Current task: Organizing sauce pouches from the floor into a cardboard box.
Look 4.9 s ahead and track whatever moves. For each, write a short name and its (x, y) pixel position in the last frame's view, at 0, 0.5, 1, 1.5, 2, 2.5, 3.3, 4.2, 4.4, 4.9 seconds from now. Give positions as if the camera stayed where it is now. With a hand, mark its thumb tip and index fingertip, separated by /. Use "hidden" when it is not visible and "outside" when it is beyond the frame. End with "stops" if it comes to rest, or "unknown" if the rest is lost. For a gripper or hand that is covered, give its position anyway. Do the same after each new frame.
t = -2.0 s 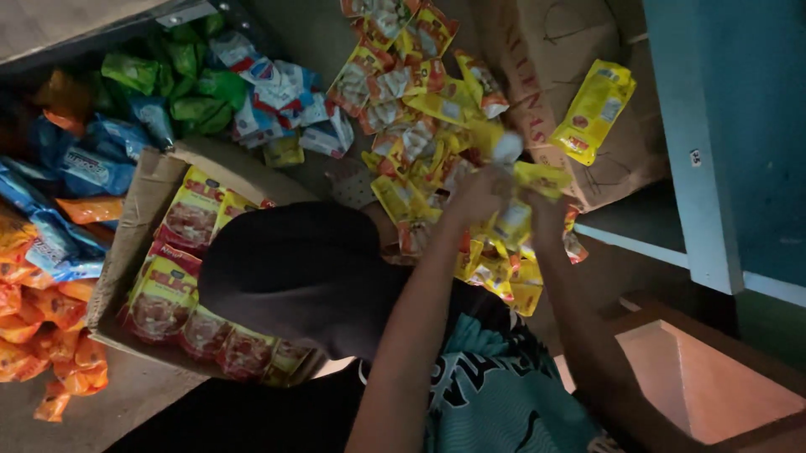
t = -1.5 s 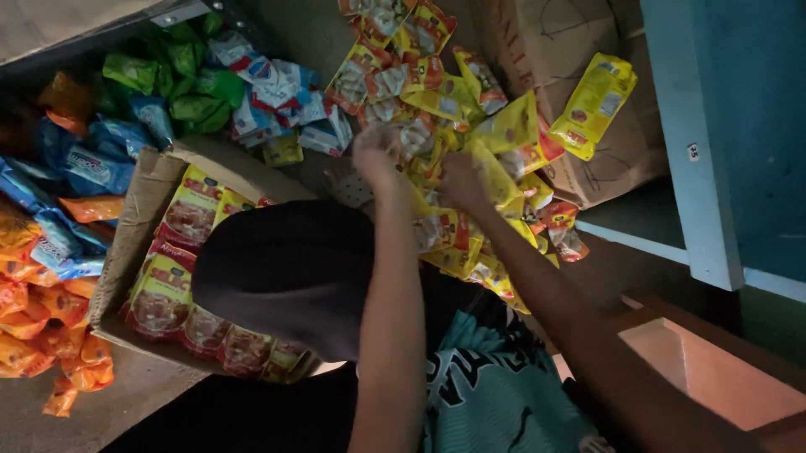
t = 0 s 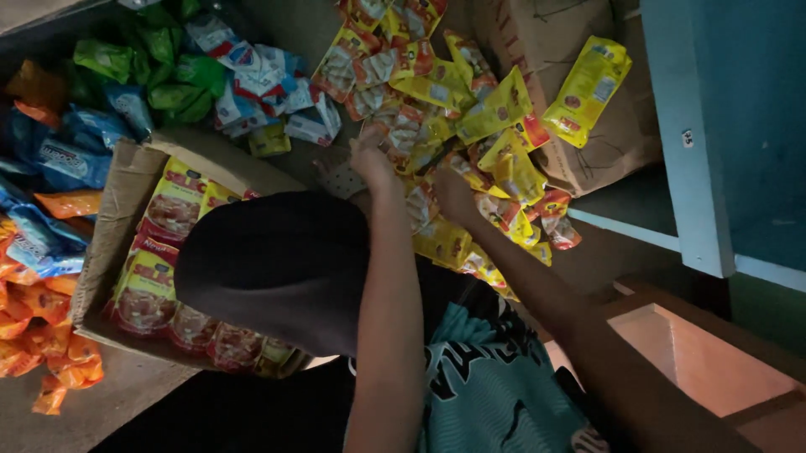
red and yellow Select sauce pouch: hidden hidden hidden hidden hidden hidden hidden (209, 413) outside outside
orange and white seasoning sachet: (395, 130) (397, 127) (459, 181) (379, 122) (372, 149) (373, 151) (368, 135) hidden hidden hidden
yellow sauce pouch: (495, 108) (495, 108) (495, 108) (495, 108) (495, 108) (477, 92) hidden hidden hidden hidden
left hand: (352, 138)/(372, 125) (369, 133)/(368, 129) (448, 154)/(447, 163) (380, 128)/(363, 123) (382, 162)/(350, 169) (383, 153)/(360, 155) (368, 147)/(348, 148) (272, 257)/(290, 212) (237, 379)/(263, 328) (292, 427)/(314, 395)
right hand: (435, 190)/(437, 187) (441, 155)/(449, 157) (449, 253)/(447, 243) (433, 136)/(430, 139) (451, 113)/(449, 111) (472, 133)/(478, 117) (447, 142)/(449, 114) (342, 398)/(320, 375) outside (249, 401)/(261, 386)

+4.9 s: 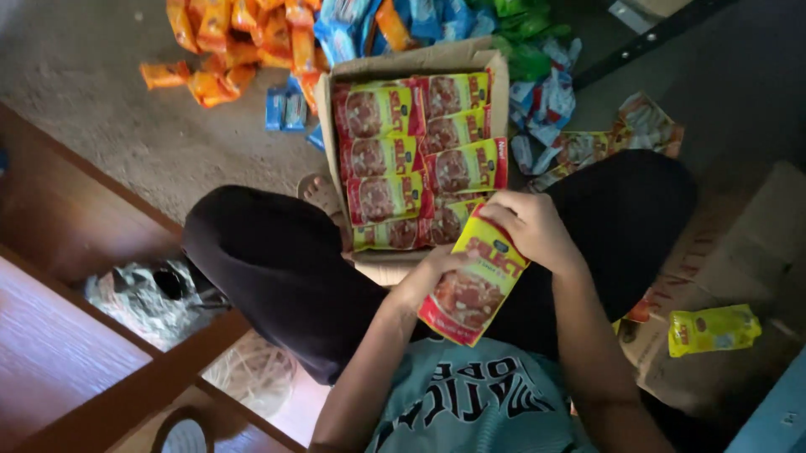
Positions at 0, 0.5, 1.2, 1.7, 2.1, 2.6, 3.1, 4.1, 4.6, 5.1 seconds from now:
red and yellow Select sauce pouch: (476, 274) (413, 198) (378, 205) (382, 203) (380, 218) stops
red and yellow Select sauce pouch: hidden hidden hidden hidden hidden hidden hidden hidden (641, 178) (352, 180)
yellow sauce pouch: hidden hidden hidden hidden hidden hidden (619, 199) (596, 218) hidden hidden
left hand: (474, 254)/(489, 255) (384, 195)/(386, 190) (375, 209)/(363, 187) (396, 201)/(375, 178) (399, 203)/(379, 178) (605, 190)/(633, 153) (611, 203)/(611, 183) (588, 224)/(579, 223) (629, 177)/(634, 162) (345, 180)/(347, 162)
right hand: (488, 208)/(489, 211) (475, 166)/(471, 179) (413, 190)/(425, 186) (400, 199)/(413, 169) (417, 182)/(430, 153) (666, 199)/(671, 173) (622, 209)/(608, 208) (557, 232)/(545, 234) (675, 185)/(645, 170) (392, 210)/(389, 192)

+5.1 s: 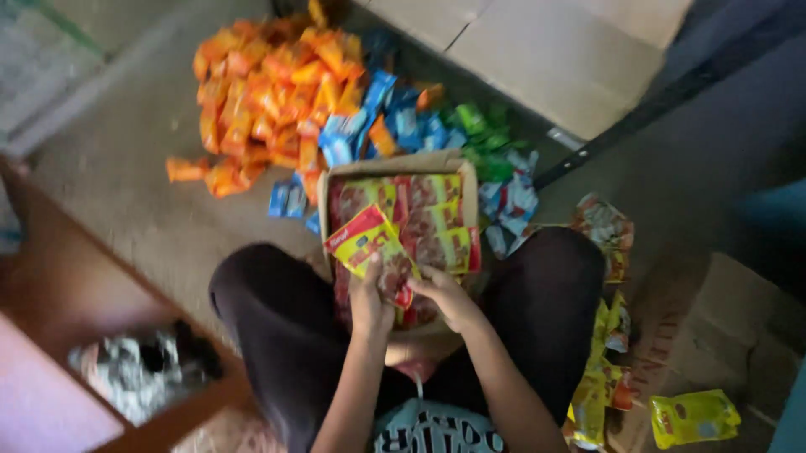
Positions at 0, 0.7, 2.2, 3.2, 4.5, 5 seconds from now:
red and yellow Select sauce pouch: (375, 255) (353, 254) (412, 297) (417, 245) (429, 184) (447, 182)
left hand: (372, 254)/(373, 240) (339, 252)/(352, 239) (393, 289)/(395, 291) (385, 234)/(392, 229) (427, 208)/(417, 178) (551, 201)/(559, 177)
right hand: (409, 283)/(404, 268) (391, 269)/(404, 257) (413, 308)/(431, 307) (455, 243)/(459, 253) (417, 196)/(435, 173) (565, 182)/(557, 158)

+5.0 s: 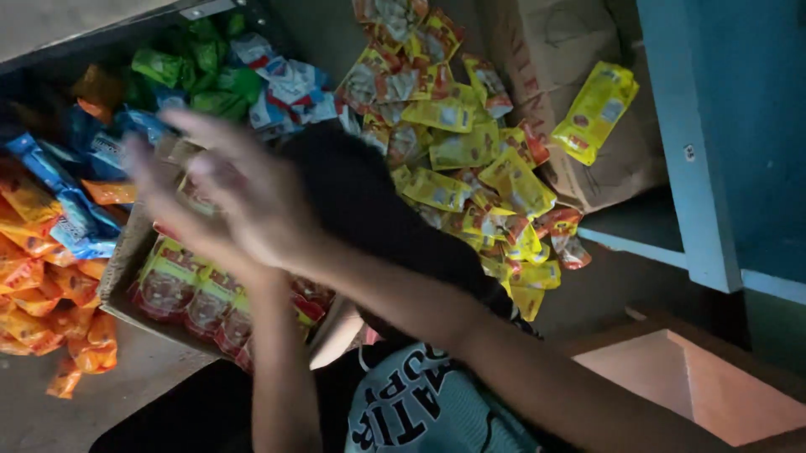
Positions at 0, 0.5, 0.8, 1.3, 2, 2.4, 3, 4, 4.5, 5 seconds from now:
red and yellow Select sauce pouch: hidden hidden hidden hidden hidden hidden hidden hidden (445, 147) (236, 162)
orange and white seasoning sachet: hidden hidden (396, 149) (388, 142) (395, 152) (394, 118) (364, 135) (362, 139) (364, 160) hidden
yellow sauce pouch: (440, 112) (440, 112) (437, 84) (432, 91) (432, 91) (432, 91) (432, 91) (432, 91) (432, 91) hidden
left hand: (257, 149)/(229, 117) (345, 111)/(355, 104) (353, 127)/(358, 122) (396, 156)/(396, 165) (406, 156)/(386, 155) (404, 123)/(373, 129) (377, 139)/(361, 134) (357, 142)/(360, 141) (402, 137)/(415, 137) (196, 162)/(232, 118)
right hand: (200, 160)/(181, 122) (406, 172)/(395, 154) (429, 135)/(423, 116) (413, 138)/(427, 125) (451, 141)/(430, 150) (441, 145)/(441, 144) (453, 135)/(466, 126) (408, 162)/(427, 133) (461, 132)/(456, 126) (249, 171)/(234, 92)

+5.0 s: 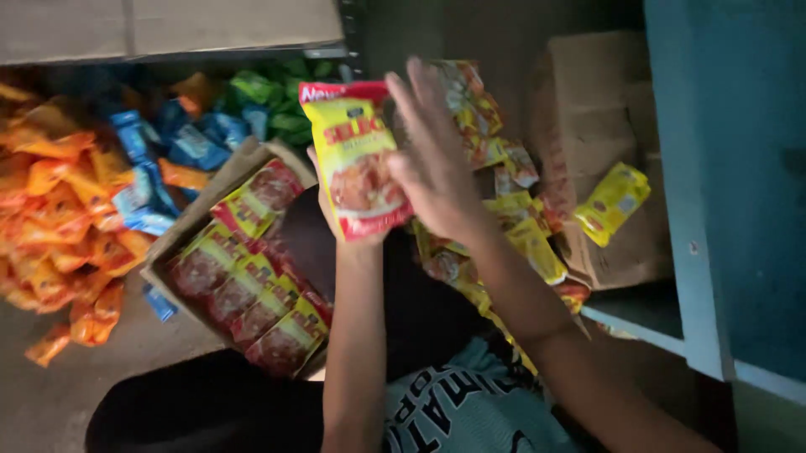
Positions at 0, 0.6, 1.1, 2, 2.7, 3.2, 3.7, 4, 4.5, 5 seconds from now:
red and yellow Select sauce pouch: (355, 160) (263, 328) (282, 309) (296, 228) hidden hidden hidden hidden hidden hidden
left hand: (312, 154)/(356, 124) (225, 346)/(239, 303) (210, 354)/(226, 308) (298, 239)/(271, 222) (297, 210)/(267, 197) (509, 198)/(511, 199) (473, 203)/(473, 206) (464, 204)/(464, 206) (434, 200)/(428, 210) (433, 210)/(433, 220)
right hand: (379, 167)/(383, 102) (314, 326)/(311, 285) (319, 278)/(316, 267) (282, 219)/(282, 188) (317, 246)/(319, 216) (538, 296)/(540, 304) (513, 298)/(514, 300) (501, 294)/(502, 294) (466, 285)/(478, 270) (548, 298)/(567, 292)

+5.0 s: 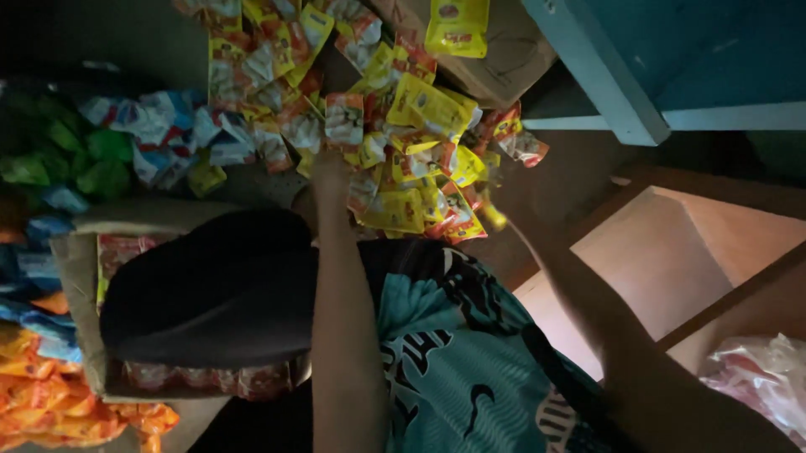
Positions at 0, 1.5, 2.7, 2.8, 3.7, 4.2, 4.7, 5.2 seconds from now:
red and yellow Select sauce pouch: hidden (376, 119) (383, 129) (381, 117) (266, 177) (194, 433) (238, 376) (241, 295)
left hand: (334, 153)/(340, 164) (339, 121)/(350, 124) (340, 142)/(343, 144) (338, 145)/(337, 146) (227, 233)/(276, 192) outside/(191, 431) outside/(181, 436) (235, 352)/(227, 352)
right hand: (508, 172)/(525, 154) (490, 150)/(496, 160) (367, 154)/(357, 132) (371, 142)/(362, 118) (232, 268)/(211, 187) outside (226, 358)/(230, 340) (211, 281)/(229, 268)

